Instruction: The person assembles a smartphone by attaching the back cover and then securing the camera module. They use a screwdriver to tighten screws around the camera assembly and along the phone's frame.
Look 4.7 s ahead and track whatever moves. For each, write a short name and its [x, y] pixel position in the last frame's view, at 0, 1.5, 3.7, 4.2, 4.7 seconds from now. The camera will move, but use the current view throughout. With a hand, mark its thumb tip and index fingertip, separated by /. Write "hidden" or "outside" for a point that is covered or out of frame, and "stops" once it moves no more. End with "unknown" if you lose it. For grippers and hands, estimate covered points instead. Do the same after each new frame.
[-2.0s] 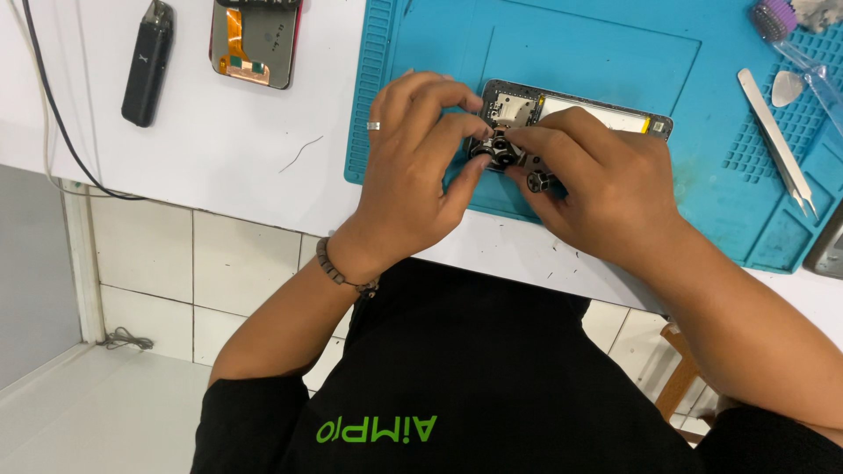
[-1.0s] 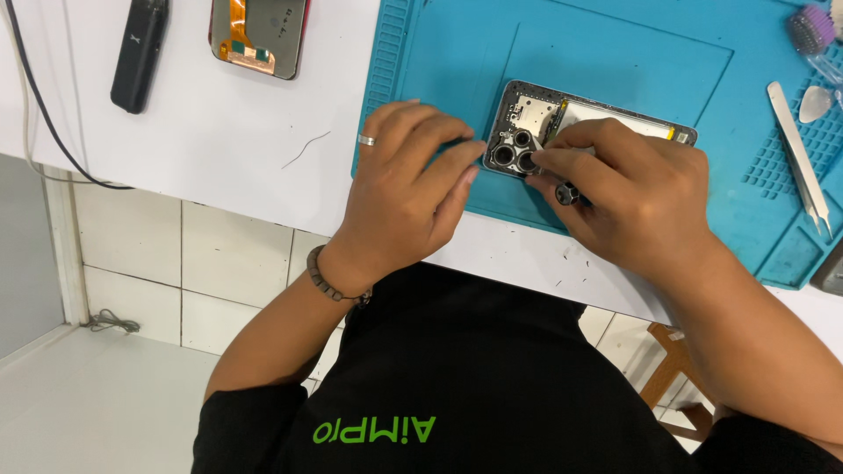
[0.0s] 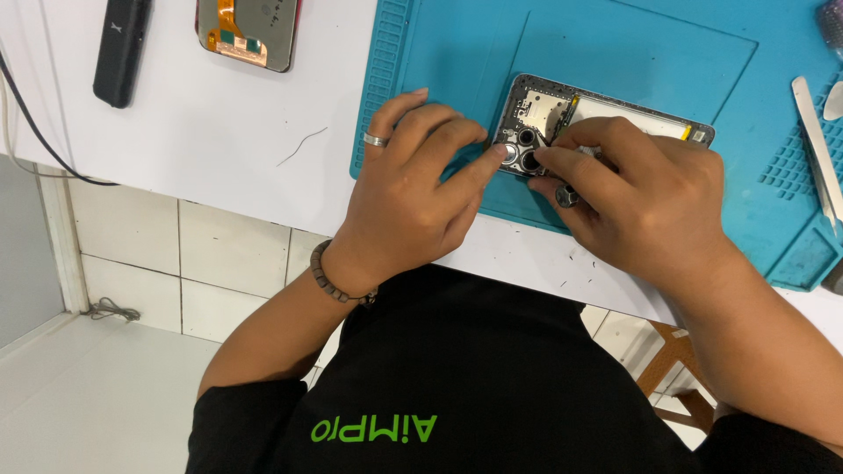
silver precision screwdriver with black cap: [568, 192] [622, 196] outside outside [825, 113]
left hand: [478, 164]/[501, 151] [522, 177]/[531, 158] outside [628, 90]/[639, 5] [628, 93]/[625, 38]
right hand: [536, 166]/[549, 150] [645, 166]/[590, 145] [832, 64]/outside outside [768, 105]/outside

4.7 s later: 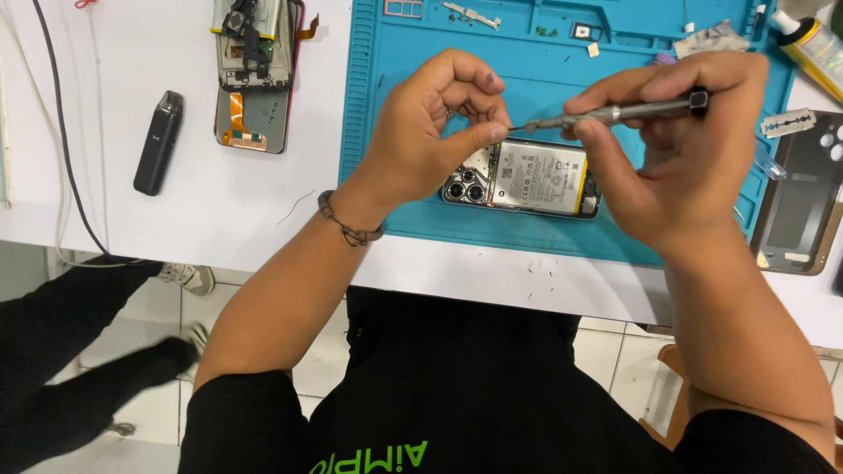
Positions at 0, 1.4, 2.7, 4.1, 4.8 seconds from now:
silver precision screwdriver with black cap: [614, 115] [575, 114] [624, 102] [611, 127] [597, 136]
left hand: [509, 126]/[495, 93] [487, 153]/[498, 130] [498, 103]/[500, 110] [481, 94]/[492, 121] [491, 103]/[490, 125]
right hand: [587, 117]/[659, 98] [544, 119]/[607, 93] [615, 93]/[696, 93] [600, 131]/[690, 135] [571, 143]/[664, 151]

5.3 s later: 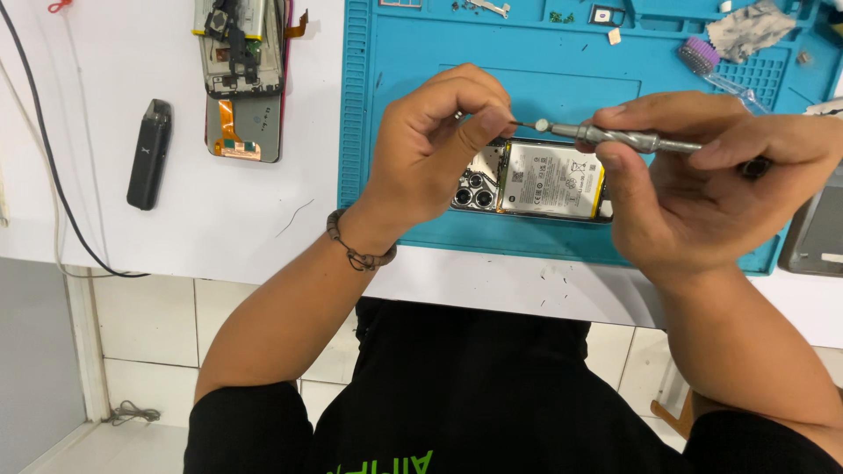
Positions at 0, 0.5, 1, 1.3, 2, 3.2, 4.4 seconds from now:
silver precision screwdriver with black cap: [632, 140] [639, 148] [638, 158] [642, 164] [650, 162] [584, 121] [571, 137]
left hand: [500, 112]/[506, 133] [498, 130]/[508, 132] [507, 136]/[509, 144] [510, 139]/[512, 143] [519, 140]/[517, 144] [488, 141]/[486, 129] [486, 144]/[481, 138]
right hand: [618, 135]/[720, 156] [623, 152]/[733, 165] [620, 163]/[734, 178] [607, 176]/[719, 180] [612, 175]/[714, 170] [561, 124]/[620, 96] [548, 141]/[600, 116]

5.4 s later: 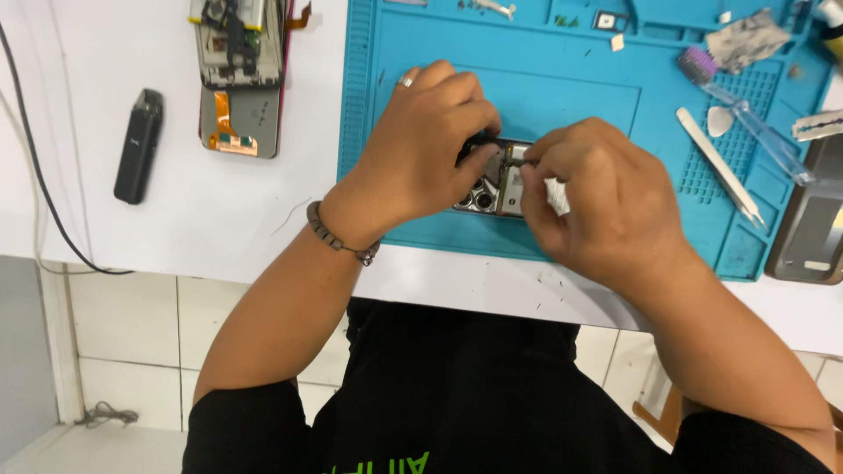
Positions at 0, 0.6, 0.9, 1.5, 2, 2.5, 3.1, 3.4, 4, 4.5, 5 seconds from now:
silver precision screwdriver with black cap: [524, 162] [534, 163] [540, 164] [550, 165] [546, 157] [575, 141] [624, 128] [600, 129] [557, 123] [576, 87] [574, 88]
left hand: [494, 148]/[488, 142] [569, 6]/[553, 16] outside/[557, 12] [489, 85]/[478, 87] [482, 127]/[483, 96] [491, 133]/[485, 92] [492, 129]/[478, 93] [499, 141]/[494, 105] [459, 115]/[461, 106] [475, 142]/[477, 131] [476, 142]/[476, 134]
right hand: [532, 161]/[548, 169] [515, 169]/[549, 172] [520, 178]/[555, 173] [519, 150]/[561, 152] [531, 145]/[546, 145] [544, 134]/[581, 138] [599, 128]/[687, 124] [569, 136]/[652, 120] [533, 129]/[575, 103] [560, 86]/[601, 53] [558, 88]/[600, 52]

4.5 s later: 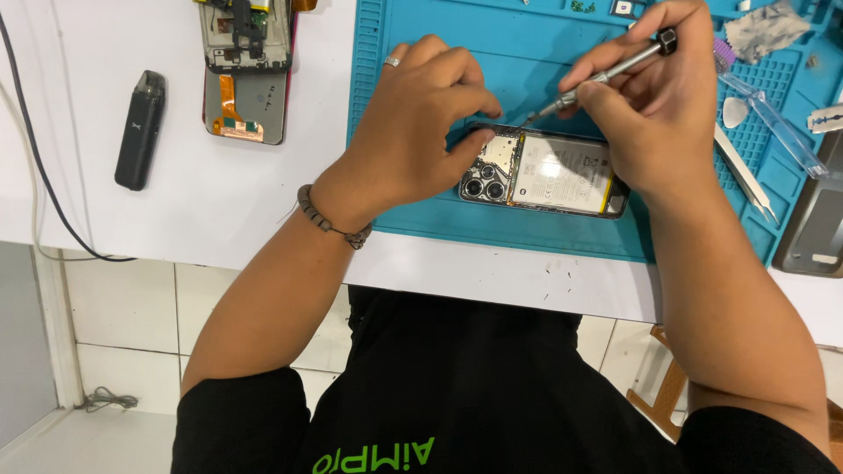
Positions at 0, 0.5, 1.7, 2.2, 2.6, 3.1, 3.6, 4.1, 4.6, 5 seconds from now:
silver precision screwdriver with black cap: [601, 78] [598, 78] [541, 133] hidden hidden hidden [560, 133] [637, 93] [628, 96] [600, 113]
left hand: [492, 132]/[494, 121] [493, 133]/[493, 124] [502, 136]/[508, 128] outside outside/[556, 4] outside [531, 24]/[551, 6] [490, 101]/[492, 65] [488, 98]/[484, 72] [484, 98]/[478, 70]
right hand: [583, 76]/[630, 43] [580, 78]/[628, 42] [539, 120]/[557, 129] [530, 143]/[553, 136] [560, 144]/[553, 147] [525, 143]/[566, 139] [539, 121]/[568, 125] [627, 84]/[714, 76] [609, 84]/[700, 82] [577, 118]/[657, 120]

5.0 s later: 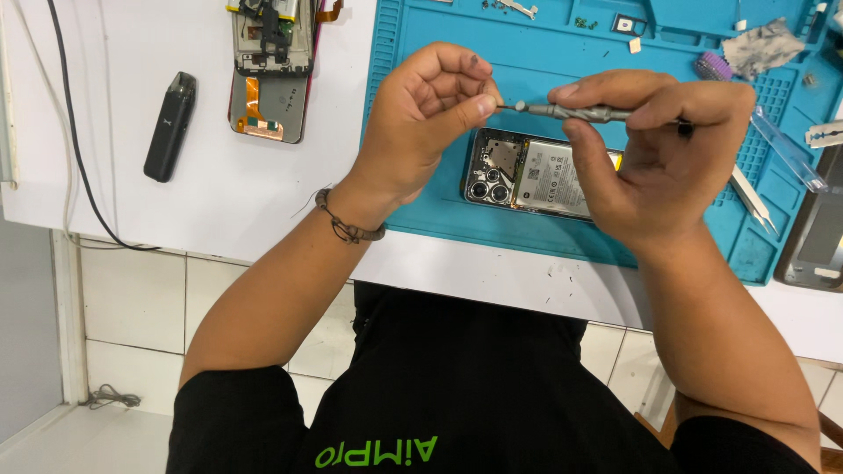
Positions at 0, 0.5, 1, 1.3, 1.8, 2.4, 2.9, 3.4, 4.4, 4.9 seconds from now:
silver precision screwdriver with black cap: [595, 115] [561, 105] [535, 102] [536, 102] [537, 108] [534, 113] [535, 117] [561, 106] [559, 101] [535, 118]
left hand: [490, 101]/[486, 76] [460, 83]/[471, 59] [450, 87]/[458, 74] [454, 93]/[459, 82] [464, 109]/[461, 98] [470, 132]/[476, 138] stops
right hand: [575, 120]/[647, 120] [535, 102]/[584, 82] [514, 101]/[550, 78] [518, 101]/[551, 77] [516, 107]/[553, 85] [516, 113]/[550, 91] [519, 120]/[550, 101] [555, 104]/[600, 86] [551, 98]/[594, 79] [522, 123]/[556, 108]

